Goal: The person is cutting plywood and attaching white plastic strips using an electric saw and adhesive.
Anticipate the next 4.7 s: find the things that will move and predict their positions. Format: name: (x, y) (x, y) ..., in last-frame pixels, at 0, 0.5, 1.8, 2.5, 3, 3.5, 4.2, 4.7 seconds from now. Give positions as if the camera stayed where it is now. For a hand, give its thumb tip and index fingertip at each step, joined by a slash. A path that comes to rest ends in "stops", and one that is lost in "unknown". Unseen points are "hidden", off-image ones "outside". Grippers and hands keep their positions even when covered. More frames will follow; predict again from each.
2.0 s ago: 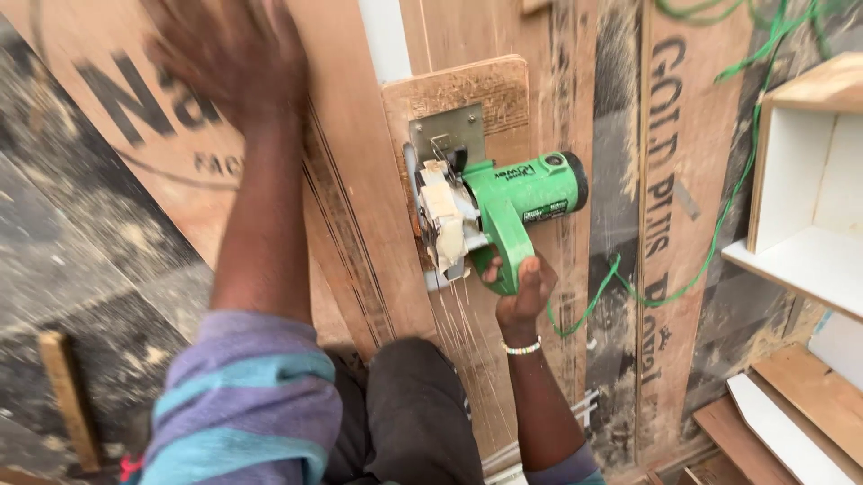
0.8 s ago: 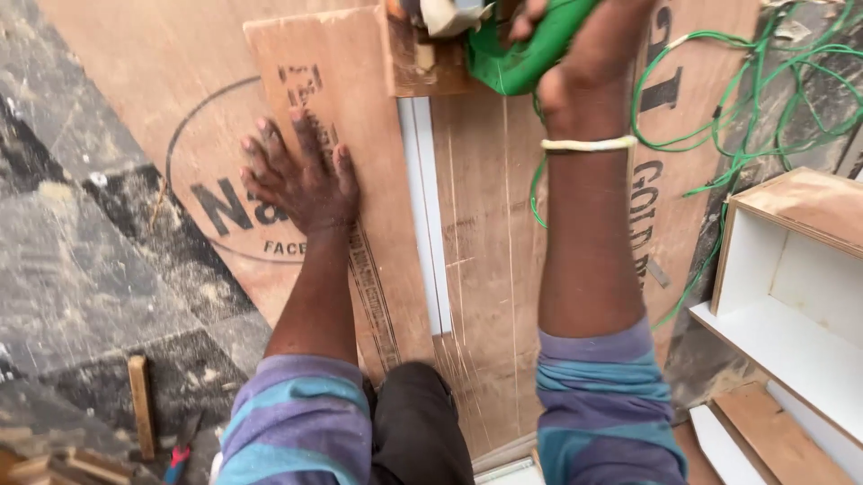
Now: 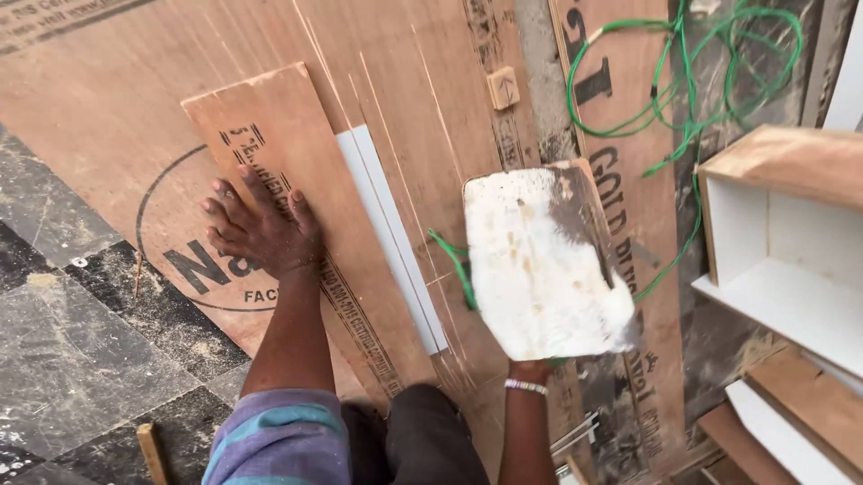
green electric saw with wooden base plate: (546, 263) (596, 262) stops
pair of white plastic strips: (573, 435) (573, 435) outside outside outside outside outside outside
left hand: (295, 190)/(246, 167) (310, 191)/(262, 165) outside outside unknown
right hand: (568, 316)/(551, 287) (568, 349)/(554, 348) outside outside outside outside outside outside

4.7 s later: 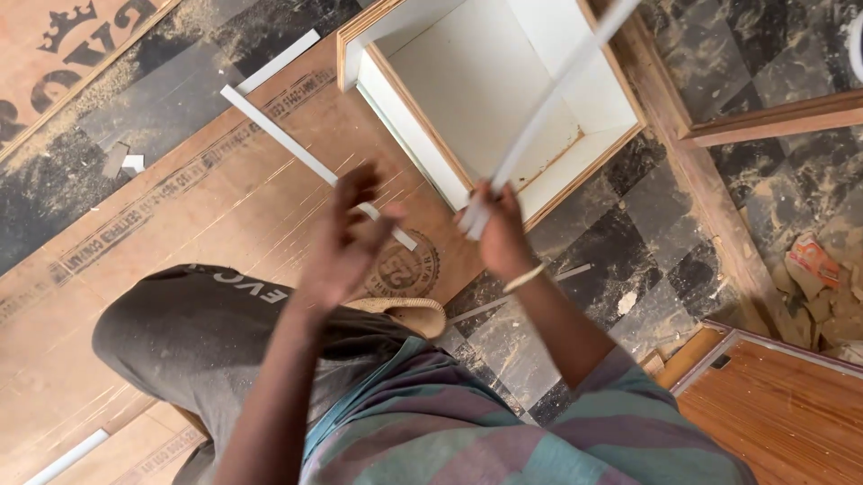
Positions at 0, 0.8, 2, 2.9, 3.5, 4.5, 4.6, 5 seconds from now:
narrow plywood guide board: (128, 451) (128, 451) (128, 451) (128, 451) (128, 451) (108, 475) (119, 458) (109, 469)
small wooden block with arrow mark: hidden hidden hidden hidden outside outside outside (16, 365)
pair of white plastic strips: (553, 105) (558, 82) (443, 54) (443, 54) (443, 54) hidden hidden hidden
single white plastic strip: (313, 163) (313, 163) (192, 189) (210, 220) (198, 196) (116, 189) stops
left hand: (394, 212)/(363, 166) (225, 260)/(210, 245) (159, 304)/(138, 293) (196, 432)/(184, 431) (209, 438)/(201, 434) (81, 469)/outside (55, 482)/outside (46, 480)/outside
right hand: (475, 187)/(471, 191) (477, 180)/(526, 166) (251, 217)/(244, 199) (323, 247)/(316, 239) (295, 187)/(293, 182) (24, 372)/(9, 369) outside outside

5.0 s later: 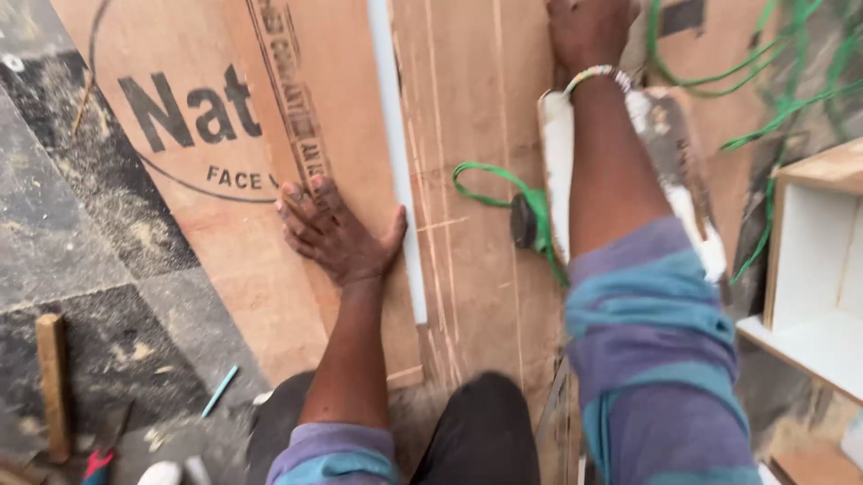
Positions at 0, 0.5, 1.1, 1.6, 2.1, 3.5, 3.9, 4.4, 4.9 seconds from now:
narrow plywood guide board: (337, 135) (359, 187) (340, 268) (340, 270) (336, 278) (325, 256) (323, 262) (355, 209) (365, 199)
small wooden block with arrow mark: (503, 94) (404, 313) (414, 270) (403, 280) (393, 290) (378, 294) (377, 291) (418, 284) (431, 280)
left hand: (399, 213)/(314, 183) (399, 208)/(331, 186) (356, 378)/(303, 364) (336, 376)/(310, 371) (339, 371)/(323, 364) (336, 359)/(314, 350) (339, 360)/(315, 347) (348, 335)/(356, 303) (337, 355)/(351, 310)
right hand: (551, 20)/(579, 7) (423, 302)/(433, 277) (415, 359)/(434, 330) (414, 360)/(431, 342) (425, 365)/(440, 349) (433, 358)/(444, 347) (431, 350)/(441, 344) (432, 334)/(441, 331) (431, 318)/(444, 313)

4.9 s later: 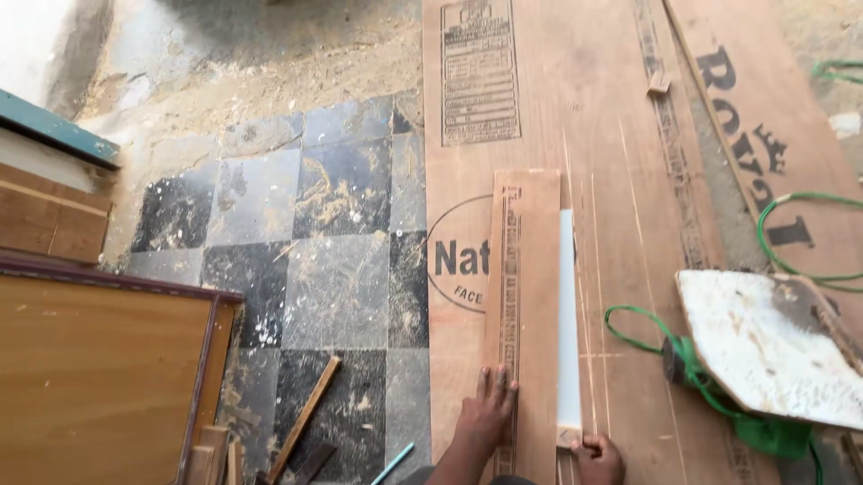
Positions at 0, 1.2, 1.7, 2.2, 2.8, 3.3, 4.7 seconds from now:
narrow plywood guide board: (523, 317) (515, 255) (530, 233) (526, 231) (527, 228) (527, 234) (519, 236)
small wooden block with arrow mark: (569, 436) (580, 222) (580, 209) (584, 206) (581, 207) (571, 200) (598, 307)
left hand: (497, 422)/(512, 382) (514, 210)/(499, 196) (519, 208)/(505, 197) (519, 210)/(502, 198) (522, 209)/(502, 195) (519, 198)/(497, 181) (517, 205)/(495, 190)
right hand: (573, 443)/(585, 443) (583, 229)/(589, 234) (582, 211)/(588, 216) (586, 207)/(593, 210) (584, 207)/(590, 212) (574, 203)/(582, 205) (603, 311)/(601, 304)

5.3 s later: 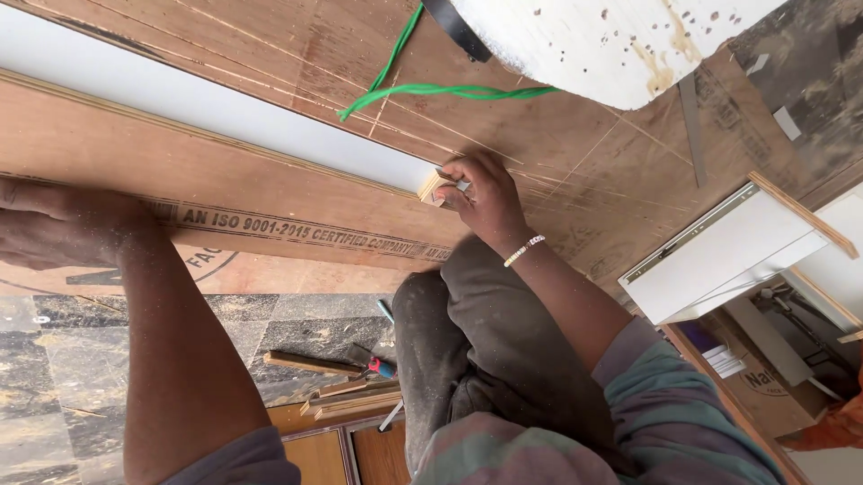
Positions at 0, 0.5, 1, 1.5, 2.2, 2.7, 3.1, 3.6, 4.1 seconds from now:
narrow plywood guide board: (202, 189) (189, 177) (217, 207) (313, 242) (329, 242) (327, 237) (328, 237) (329, 236) (315, 227)
small wooden block with arrow mark: (436, 187) (450, 201) (467, 229) (480, 253) (472, 232) (473, 231) (472, 228) (472, 229) (465, 211)
left hand: outside outside (332, 272)/(273, 279) (411, 279)/(363, 295) (420, 280)/(377, 290) (418, 278)/(377, 288) (418, 274)/(375, 286) (419, 272)/(373, 285) (416, 271)/(349, 245)
right hand: (436, 191)/(449, 170) (457, 201)/(450, 188) (467, 221)/(476, 207) (480, 249)/(488, 231) (481, 229)/(488, 221) (478, 230)/(484, 217) (477, 226)/(483, 214) (476, 225)/(483, 214) (470, 208)/(482, 196)

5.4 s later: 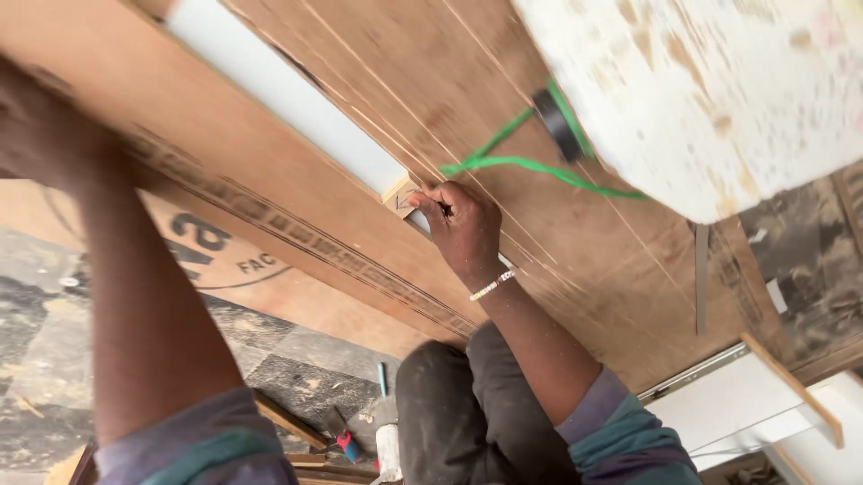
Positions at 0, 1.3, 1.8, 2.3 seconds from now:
narrow plywood guide board: hidden (202, 123) (220, 145) (216, 151)
small wooden block with arrow mark: (402, 197) outside hidden hidden
right hand: (412, 195)/(432, 205) outside unknown

